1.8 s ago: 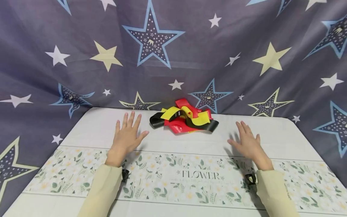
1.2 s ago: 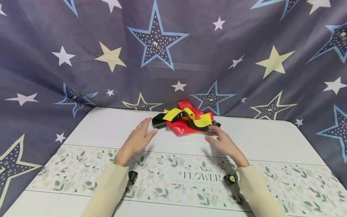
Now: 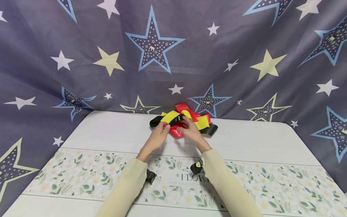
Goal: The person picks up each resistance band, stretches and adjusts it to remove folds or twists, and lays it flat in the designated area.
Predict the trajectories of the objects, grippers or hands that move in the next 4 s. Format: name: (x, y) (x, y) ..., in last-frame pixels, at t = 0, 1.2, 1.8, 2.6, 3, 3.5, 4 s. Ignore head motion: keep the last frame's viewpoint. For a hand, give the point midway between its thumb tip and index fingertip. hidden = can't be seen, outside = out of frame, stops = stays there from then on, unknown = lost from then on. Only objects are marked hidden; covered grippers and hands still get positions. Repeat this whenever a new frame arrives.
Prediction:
black resistance band: (196, 128) (202, 133) (204, 138) (209, 142) (212, 150) (206, 160) (195, 158)
left hand: (165, 123) (178, 136) (187, 139) (196, 157) (196, 171) (182, 185) (169, 196)
right hand: (177, 122) (190, 135) (192, 149) (213, 135) (219, 133) (220, 134) (208, 127)

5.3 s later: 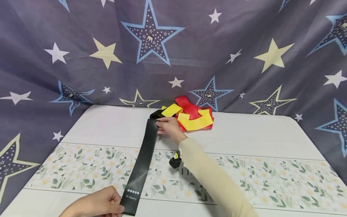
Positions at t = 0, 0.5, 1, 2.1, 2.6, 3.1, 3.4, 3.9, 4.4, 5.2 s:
black resistance band: (144, 160) (136, 165) (136, 167) (129, 174) stops
red resistance band: (182, 127) (182, 127) (182, 127) (182, 127) (182, 127) (177, 127) (184, 128) (193, 120) (197, 109) (205, 110)
left hand: (112, 211) (111, 210) (115, 207) (155, 152) (166, 127) (172, 126) (177, 121) (185, 109) (190, 95) (195, 100)
right hand: (153, 121) (149, 128) (152, 127) (174, 125) (175, 128) (181, 135) (179, 138) (187, 126) (192, 119) (203, 111)

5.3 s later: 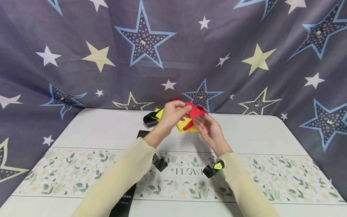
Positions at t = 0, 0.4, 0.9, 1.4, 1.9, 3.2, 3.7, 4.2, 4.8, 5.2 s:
red resistance band: (197, 112) (197, 119) (200, 130) (202, 139) (196, 145) (160, 168) (155, 167) (154, 167) stops
left hand: (186, 108) (182, 134) (185, 153) (185, 172) (178, 184) (147, 211) (145, 212) (140, 213) (134, 216) (137, 205)
right hand: (198, 112) (200, 115) (202, 118) (208, 118) (203, 118) (161, 135) (155, 135) (156, 134) (158, 134) (165, 132)

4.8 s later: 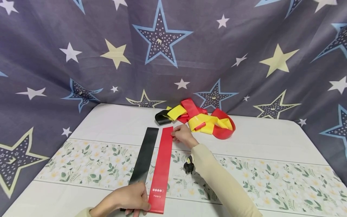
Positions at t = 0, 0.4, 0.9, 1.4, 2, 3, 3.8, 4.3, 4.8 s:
yellow resistance band: (207, 122) (207, 122) (209, 122) (206, 120) (205, 121) (206, 117) (206, 119) (204, 127) (202, 133)
left hand: (143, 210) (147, 200) (159, 171) (169, 155) (174, 148) (179, 148) (181, 135) (181, 131) (183, 136)
right hand: (168, 133) (176, 130) (187, 127) (198, 126) (198, 124) (192, 123) (190, 128) (185, 139) (189, 147)

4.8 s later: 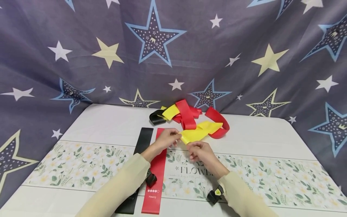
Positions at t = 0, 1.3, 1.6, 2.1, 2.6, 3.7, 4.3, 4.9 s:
yellow resistance band: (199, 132) (192, 128) (192, 127) (192, 132) (199, 132) (196, 132) (198, 124) (198, 122)
left hand: (178, 136) (187, 120) (189, 114) (187, 115) (181, 107) (189, 105) (195, 102) (194, 117)
right hand: (184, 146) (190, 131) (187, 130) (193, 123) (194, 108) (199, 119) (195, 129) (196, 117)

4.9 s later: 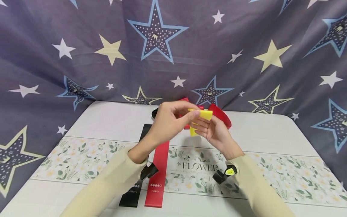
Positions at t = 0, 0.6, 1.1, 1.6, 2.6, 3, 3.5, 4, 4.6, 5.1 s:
yellow resistance band: (200, 118) (195, 133) (193, 142) (189, 150) (173, 161) (177, 160) (181, 162) stops
red resistance band: (221, 117) (221, 117) (221, 117) (221, 117) (221, 117) (221, 117) (221, 117) (221, 117) (221, 117) (214, 121)
left hand: (196, 113) (183, 147) (174, 160) (173, 174) (169, 187) (173, 186) (175, 187) (173, 191) (169, 184) (171, 183)
right hand: (198, 113) (198, 116) (201, 116) (195, 116) (172, 126) (179, 123) (181, 123) (179, 123) (186, 119) (208, 118)

